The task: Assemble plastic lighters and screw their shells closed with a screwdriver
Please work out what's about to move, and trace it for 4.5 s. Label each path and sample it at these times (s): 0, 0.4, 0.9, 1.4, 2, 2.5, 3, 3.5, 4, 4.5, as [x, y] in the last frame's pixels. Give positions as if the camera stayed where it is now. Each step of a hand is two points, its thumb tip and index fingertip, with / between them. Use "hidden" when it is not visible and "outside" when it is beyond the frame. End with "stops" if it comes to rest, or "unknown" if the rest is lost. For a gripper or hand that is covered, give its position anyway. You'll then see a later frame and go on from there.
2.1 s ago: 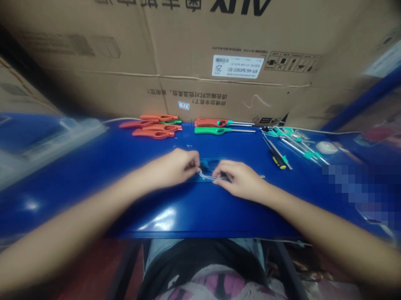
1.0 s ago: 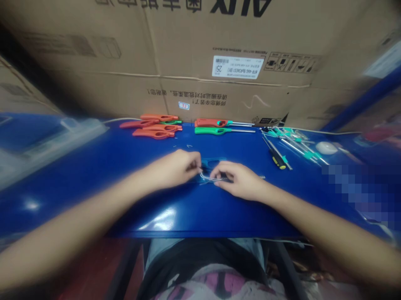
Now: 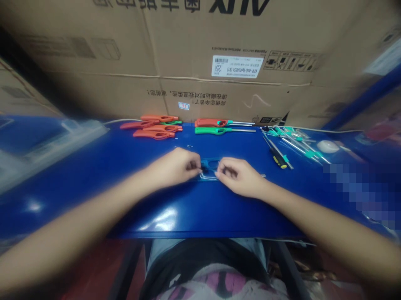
metal nozzle tube with green collar and wires: [229, 176] [227, 178] [228, 177] [230, 178] [264, 172] [265, 173] [266, 173] [267, 174] [267, 175] [228, 181]
left hand: [200, 172]/[198, 173] [199, 172]/[199, 173] [197, 170]/[200, 174] [194, 178]/[200, 179] [198, 183]/[204, 180] [204, 185]/[212, 177] [205, 185]/[212, 177] [205, 185]/[213, 175] [204, 183]/[210, 181] [204, 182]/[206, 183]

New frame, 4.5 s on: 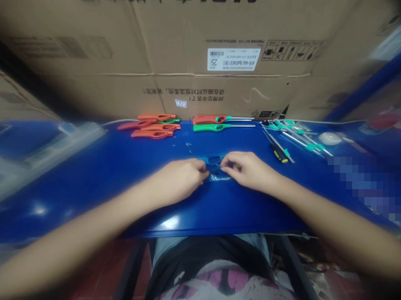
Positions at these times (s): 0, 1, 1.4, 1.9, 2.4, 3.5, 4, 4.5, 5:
left hand: [204, 180]/[206, 181] [201, 180]/[214, 166] [201, 178]/[214, 177] stops

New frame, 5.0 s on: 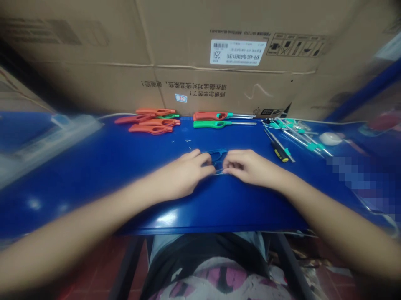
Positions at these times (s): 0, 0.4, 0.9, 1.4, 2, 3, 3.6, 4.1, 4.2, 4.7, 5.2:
metal nozzle tube with green collar and wires: [222, 173] [223, 173] [222, 172] [224, 172] [240, 170] [254, 170] stops
small green plastic trigger: hidden hidden hidden hidden hidden hidden hidden hidden [283, 127] [256, 134] [234, 150]
left hand: [201, 173]/[214, 175] [201, 173]/[214, 174] [200, 172]/[213, 173] [202, 172]/[214, 173] [204, 172]/[215, 162] [210, 179]/[218, 179] [209, 174]/[212, 175] [210, 174]/[211, 174] [211, 174]/[211, 174] [211, 174]/[212, 174] [215, 179]/[213, 178]
right hand: [225, 170]/[227, 172] [225, 171]/[227, 173] [226, 171]/[227, 173] [229, 169]/[228, 171] [233, 173]/[225, 176] [276, 131]/[270, 125] [278, 130]/[273, 128] [277, 130]/[274, 130] [277, 129]/[274, 130] [256, 130]/[254, 128] [239, 152]/[239, 153]

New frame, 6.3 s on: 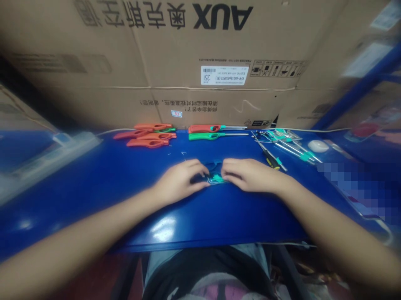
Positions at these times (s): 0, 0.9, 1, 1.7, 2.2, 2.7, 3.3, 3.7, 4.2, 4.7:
metal nozzle tube with green collar and wires: [225, 182] [224, 182] [224, 183] hidden hidden hidden [232, 177] [232, 178] [249, 177] [249, 177]
left hand: [208, 184]/[209, 176] [207, 185]/[208, 177] [207, 185]/[208, 177] [207, 186]/[208, 179] [207, 186]/[209, 176] [207, 186]/[213, 179] [208, 186]/[212, 178] [209, 186]/[212, 179] [208, 188]/[209, 185] [205, 186]/[209, 185]
right hand: [225, 177]/[226, 180] [226, 179]/[227, 182] [226, 179]/[227, 182] [221, 181]/[223, 184] [222, 183]/[222, 186] [220, 183]/[220, 181] [226, 180]/[222, 181] [229, 183]/[226, 183] [247, 145]/[254, 150] [284, 142]/[282, 140]

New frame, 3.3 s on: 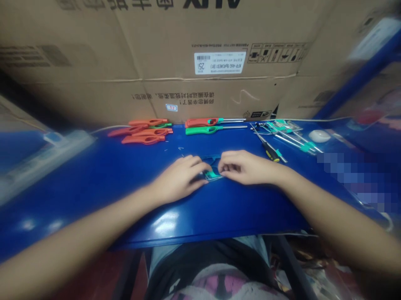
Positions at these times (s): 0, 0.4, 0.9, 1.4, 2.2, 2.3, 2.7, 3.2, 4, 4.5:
metal nozzle tube with green collar and wires: [229, 172] [230, 172] [270, 170] stops
clear lighter gas tank: hidden hidden hidden hidden hidden hidden hidden [228, 144] [214, 168] [210, 169]
left hand: [207, 181]/[211, 173] [207, 181]/[210, 174] [206, 184]/[207, 180] [203, 182]/[207, 180] [195, 182]/[203, 177] [196, 182]/[203, 177] [196, 181]/[203, 177] [205, 182]/[211, 172] [211, 179]/[214, 176] [209, 179]/[211, 179]
right hand: [224, 174]/[221, 176] [228, 177]/[224, 178] [245, 138]/[253, 143] [284, 133]/[282, 131] [293, 139]/[291, 137] [291, 140]/[289, 138] [285, 135]/[286, 133] [224, 151]/[228, 150] [216, 168]/[211, 168] [214, 172]/[209, 170]

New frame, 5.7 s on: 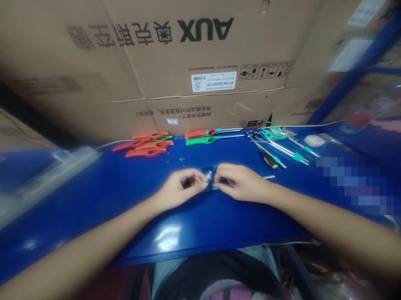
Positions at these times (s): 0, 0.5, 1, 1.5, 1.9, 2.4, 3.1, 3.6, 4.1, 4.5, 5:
right hand: [218, 185]/[218, 185] [213, 174]/[220, 172] [213, 181]/[216, 182] [212, 175]/[217, 179] [213, 177]/[216, 180] [214, 178]/[216, 183] stops

